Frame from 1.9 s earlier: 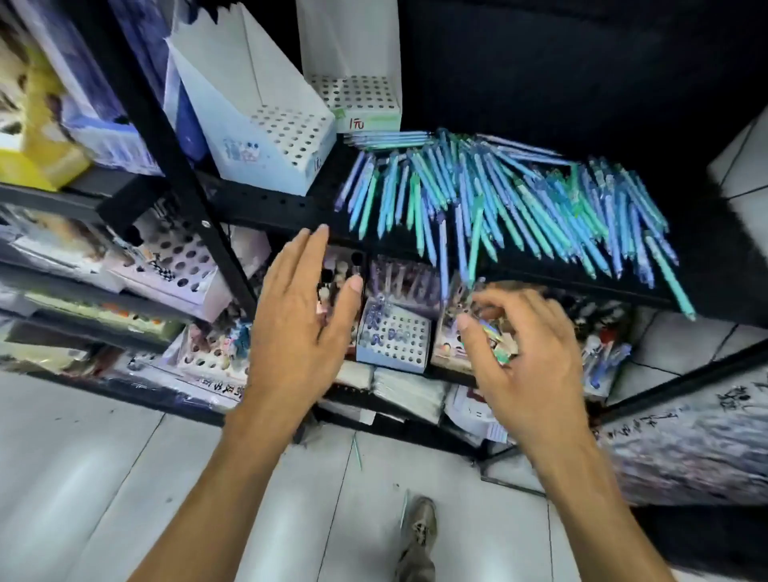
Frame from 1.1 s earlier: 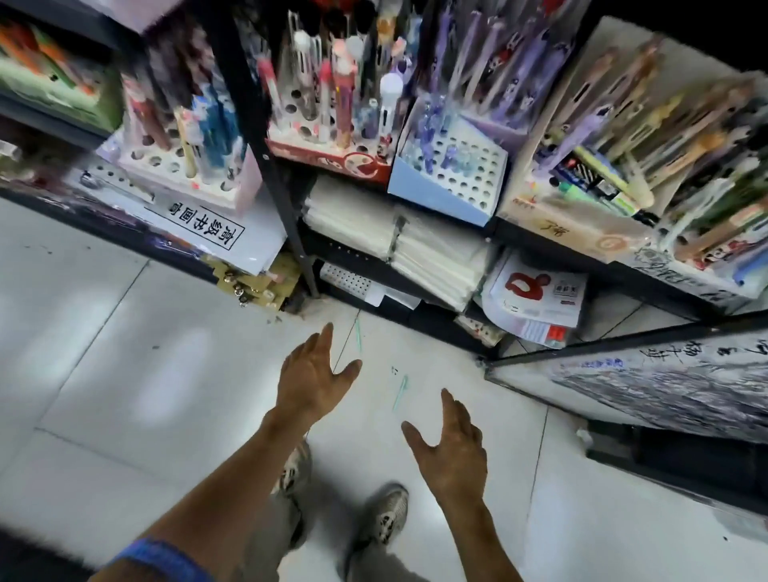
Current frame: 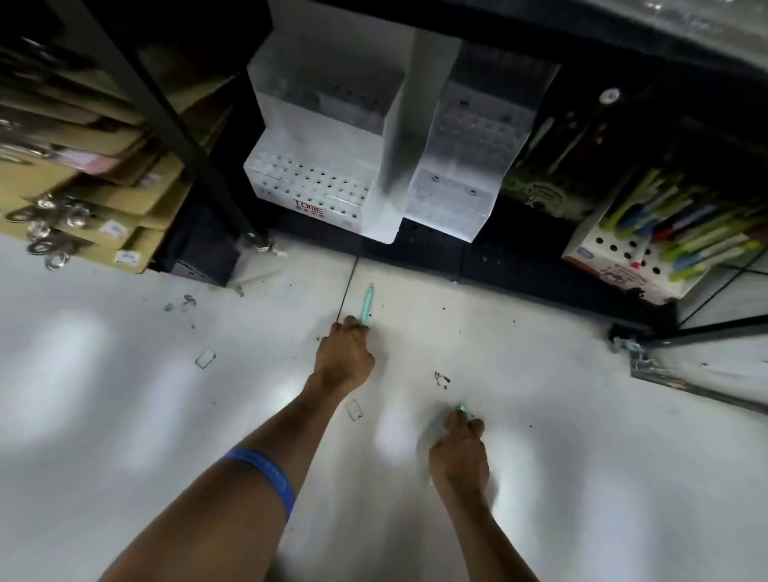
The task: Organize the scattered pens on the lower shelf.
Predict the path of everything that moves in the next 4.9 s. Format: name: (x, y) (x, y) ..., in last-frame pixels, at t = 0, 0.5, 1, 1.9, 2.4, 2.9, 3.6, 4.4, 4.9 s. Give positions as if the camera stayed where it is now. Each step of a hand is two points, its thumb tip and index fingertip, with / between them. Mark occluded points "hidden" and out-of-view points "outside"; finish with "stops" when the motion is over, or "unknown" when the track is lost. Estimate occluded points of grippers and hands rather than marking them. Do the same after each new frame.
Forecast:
green pen: (366, 308) (359, 358) hidden hidden hidden hidden hidden hidden hidden
green pen: (464, 414) (425, 448) hidden hidden hidden hidden hidden hidden hidden
left hand: (359, 349)/(363, 328) (361, 347)/(348, 346) unknown
right hand: (444, 440)/(451, 417) (429, 412)/(439, 406) unknown

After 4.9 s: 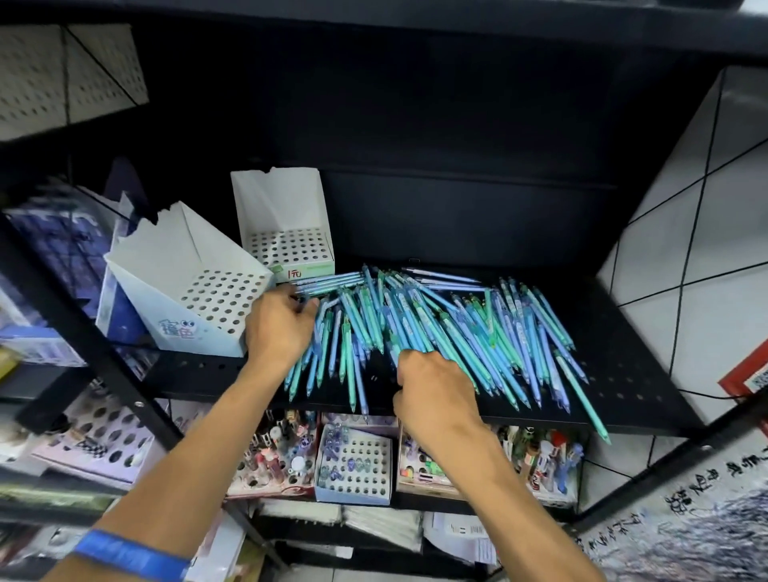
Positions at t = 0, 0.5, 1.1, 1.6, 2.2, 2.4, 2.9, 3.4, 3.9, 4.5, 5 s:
small bunch of blue and green pens: (326, 283) (326, 283) (326, 283) (326, 283) (350, 278) (352, 281) (348, 280) (351, 273) (322, 272) (317, 241) (318, 215)
left hand: (317, 295)/(300, 291) (369, 315)/(335, 292) (393, 327)/(360, 289) (385, 317)/(357, 291) (333, 283)/(347, 268) (335, 280)/(344, 269) (339, 284)/(342, 269) (351, 275)/(349, 267) (341, 255)/(327, 253) (336, 227)/(316, 222) (319, 191)/(309, 196)
right hand: (407, 388)/(399, 377) (437, 337)/(434, 333) (454, 279)/(458, 270) (372, 271)/(381, 265) (415, 289)/(432, 302) (418, 304)/(432, 315) (417, 308)/(429, 311) (432, 299)/(441, 306) (436, 278)/(430, 271) (411, 251)/(400, 237) (348, 298)/(348, 294)

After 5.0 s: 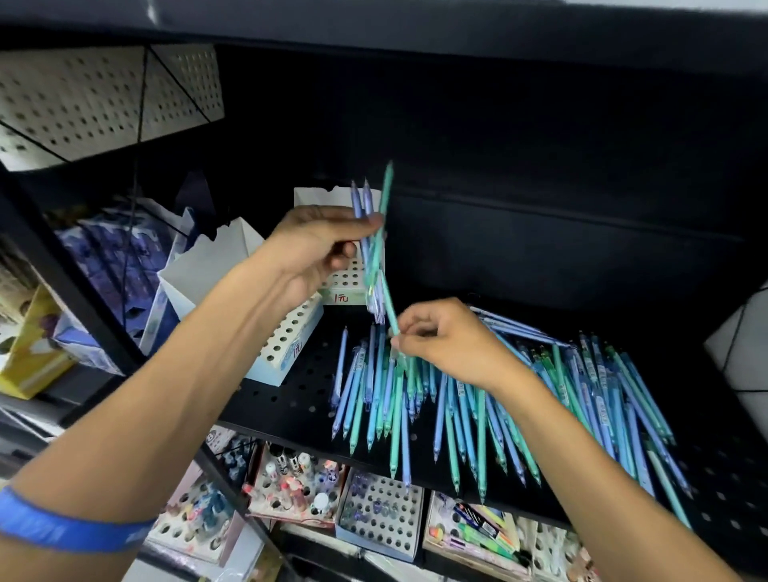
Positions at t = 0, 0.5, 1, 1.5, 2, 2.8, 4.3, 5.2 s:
pile of blue and green pens: (492, 402) (492, 402) (492, 402) (492, 402) (492, 402) (516, 400) (489, 383) (489, 383)
small bunch of blue and green pens: (374, 250) (359, 349) hidden hidden hidden hidden hidden hidden
few lavender pens: (516, 326) (516, 326) (501, 316) (503, 313) (546, 250) hidden hidden hidden
left hand: (378, 226)/(368, 227) (374, 343)/(357, 339) (421, 352)/(370, 307) (421, 355)/(372, 307) (424, 355)/(378, 307) (447, 357)/(404, 309) (442, 552)/(443, 453) outside
right hand: (396, 343)/(397, 338) (435, 330)/(439, 330) (512, 328)/(504, 319) (500, 321)/(506, 306) (520, 262)/(525, 262) (606, 355)/(645, 362) outside outside

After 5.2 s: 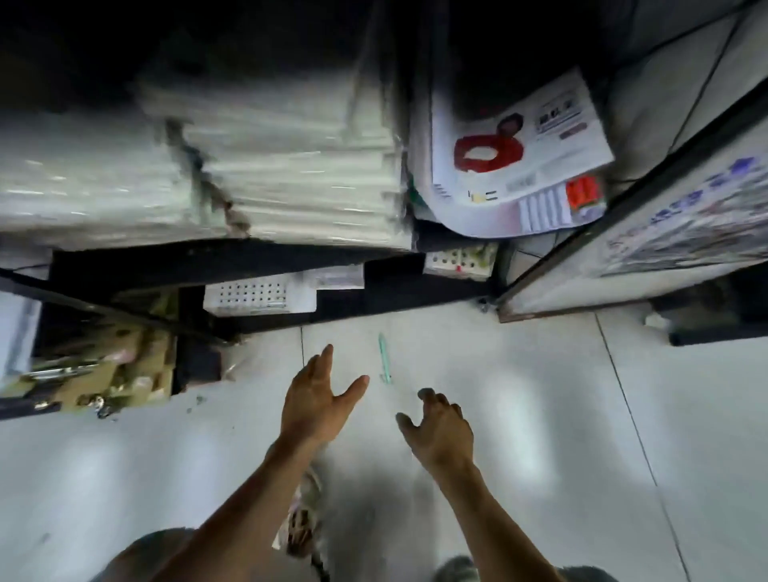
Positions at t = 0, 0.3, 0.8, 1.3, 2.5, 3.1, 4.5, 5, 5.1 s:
green pen: (384, 358) (384, 358) (407, 383) hidden hidden hidden hidden hidden hidden
left hand: (364, 368)/(326, 339) (358, 348)/(331, 330) (366, 358)/(332, 335) unknown
right hand: (397, 405)/(417, 387) (382, 364)/(394, 358) (401, 400)/(410, 408) unknown

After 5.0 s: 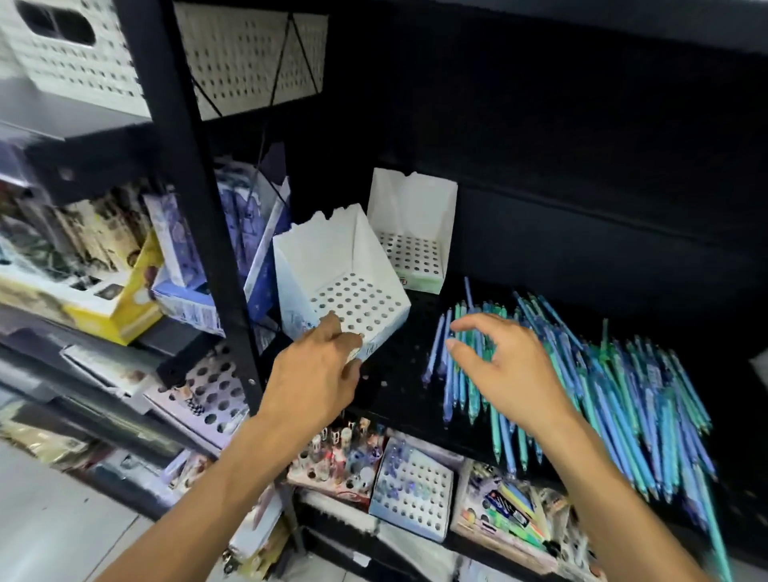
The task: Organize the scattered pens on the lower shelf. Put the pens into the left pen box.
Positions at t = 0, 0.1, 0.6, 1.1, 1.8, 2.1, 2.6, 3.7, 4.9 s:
light blue perforated pen box: (341, 286) (363, 297) (367, 294) stops
handful of blue and green pens: hidden hidden hidden hidden (470, 336) (472, 334) (473, 327) (474, 278) (470, 313)
lavender pen: hidden hidden hidden hidden hidden hidden hidden (479, 291) (584, 286)
left hand: (351, 373)/(354, 355) (347, 376)/(357, 359) (441, 382)/(447, 371) (504, 334)/(479, 317) (490, 335)/(464, 335) (494, 335)/(466, 327) (486, 327)/(460, 312) (493, 259)/(480, 265) (499, 284)/(500, 272)
right hand: (450, 339)/(446, 327) (449, 338)/(445, 327) (537, 374)/(529, 365) (539, 331)/(532, 324) (499, 324)/(502, 322) (507, 329)/(499, 322) (518, 323)/(512, 324) (497, 342)/(522, 362) (579, 255)/(570, 271)

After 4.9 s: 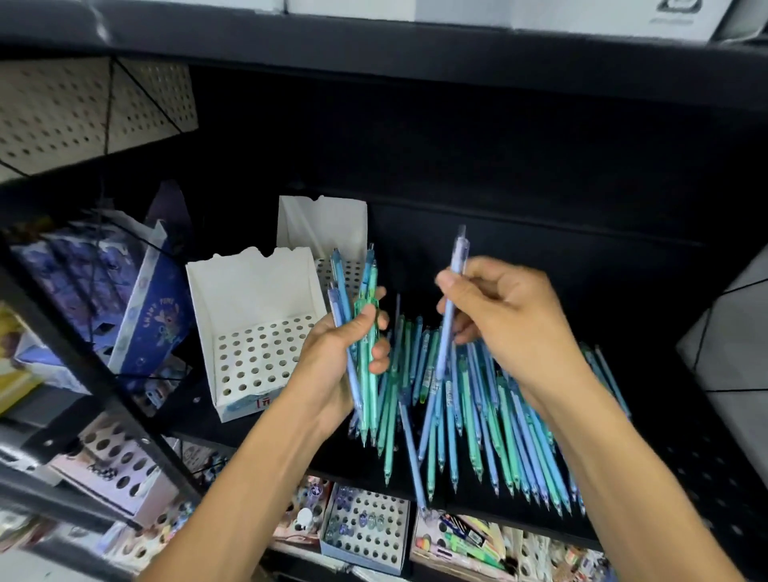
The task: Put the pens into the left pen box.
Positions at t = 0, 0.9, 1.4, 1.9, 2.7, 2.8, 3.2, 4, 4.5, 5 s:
handful of blue and green pens: (359, 342) (230, 347) (161, 379) (144, 385) (155, 388) (157, 389) (160, 388) (193, 383) (189, 397) (180, 392)
lavender pen: (451, 306) (260, 336) (254, 273) (223, 292) (212, 284) (210, 283) (211, 281) (194, 290) stops
light blue pen: hidden (235, 310) (162, 341) (143, 351) (152, 356) (155, 356) (157, 356) (199, 347) (263, 245) (225, 299)
left hand: (381, 310)/(390, 295) (254, 331)/(275, 333) (187, 367)/(208, 360) (175, 375)/(192, 363) (181, 378)/(196, 365) (182, 378)/(195, 365) (183, 375)/(203, 364) (217, 371)/(238, 362) (210, 385)/(226, 377) (199, 381)/(215, 370)
right hand: (442, 274)/(436, 291) (257, 331)/(266, 327) (258, 277)/(257, 275) (226, 299)/(233, 298) (214, 283)/(218, 276) (213, 285)/(217, 278) (215, 287)/(219, 283) (194, 305)/(195, 323) (269, 227)/(257, 221) (224, 279)/(222, 269)

